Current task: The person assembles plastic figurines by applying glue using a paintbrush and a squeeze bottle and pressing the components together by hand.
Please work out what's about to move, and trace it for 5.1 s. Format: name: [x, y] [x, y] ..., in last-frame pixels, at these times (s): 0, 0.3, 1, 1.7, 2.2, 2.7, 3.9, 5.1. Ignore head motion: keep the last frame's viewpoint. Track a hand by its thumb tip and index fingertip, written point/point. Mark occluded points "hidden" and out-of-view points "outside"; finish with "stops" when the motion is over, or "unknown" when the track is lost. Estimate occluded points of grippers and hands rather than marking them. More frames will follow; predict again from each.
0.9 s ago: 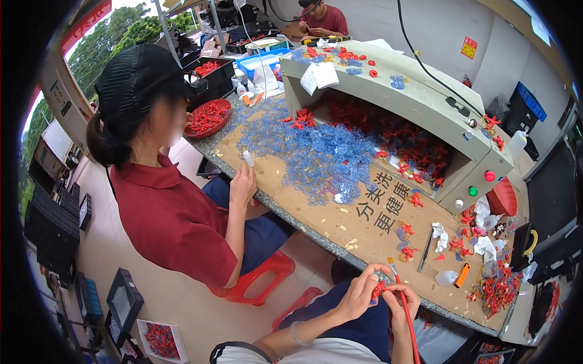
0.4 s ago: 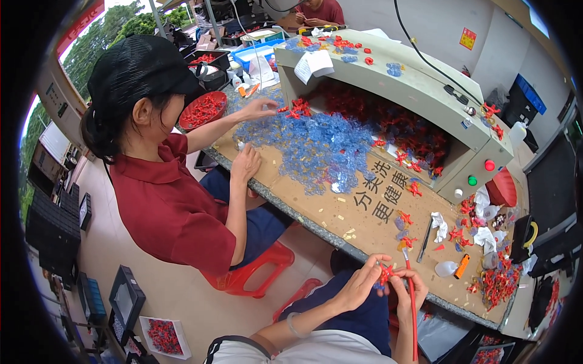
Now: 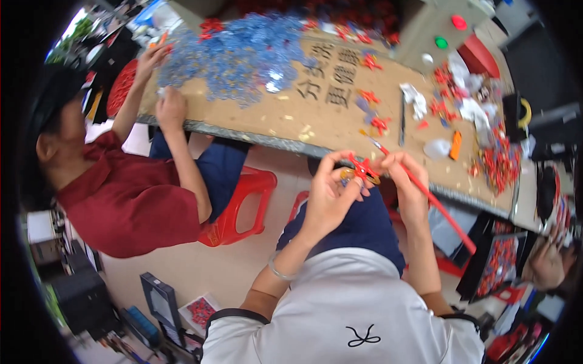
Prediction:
red plastic figurine with translucent wings: [361, 170] [368, 184] [371, 187] [360, 174] [349, 166] [366, 184] [381, 186] [316, 184]
red-handled paintbrush: [425, 194] [420, 187] [420, 189] [424, 241] [454, 204] [415, 200] [423, 178] [346, 113]
left hand: [361, 178]/[354, 155] [365, 192]/[360, 164] [364, 194]/[364, 166] [359, 179]/[361, 157] [349, 174]/[349, 150] [364, 191]/[371, 169] [376, 191]/[375, 168] [322, 193]/[315, 163]
right hand: [390, 163]/[384, 165] [378, 171]/[397, 174] [377, 173]/[397, 176] [386, 204]/[391, 190] [424, 186]/[402, 178] [387, 175]/[385, 175] [392, 168]/[407, 175] [353, 91]/[349, 82]

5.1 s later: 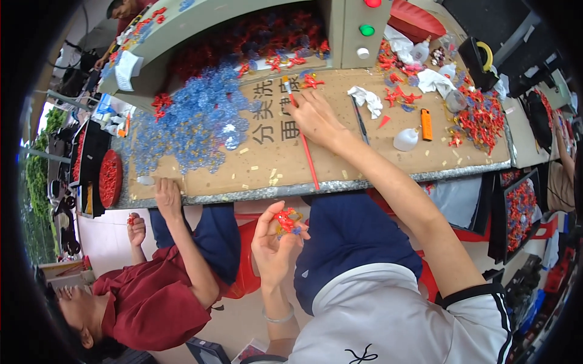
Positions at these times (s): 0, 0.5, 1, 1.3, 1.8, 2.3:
red plastic figurine with translucent wings: [288, 222] [304, 197] [356, 181] [345, 174] [346, 187] [345, 181]
small white glue squeeze bottle: [405, 139] [405, 139] [418, 148] [420, 170] [412, 203] [400, 202]
left hand: [294, 229]/[281, 202] [311, 202]/[297, 177] [365, 193]/[351, 162] [355, 184]/[337, 154] [360, 204]/[338, 170] [360, 197]/[340, 162]
right hand: [300, 112]/[293, 105] [423, 158]/[433, 143] [410, 154]/[413, 142] [415, 177]/[417, 151] [400, 211]/[414, 186] [391, 209]/[402, 183]

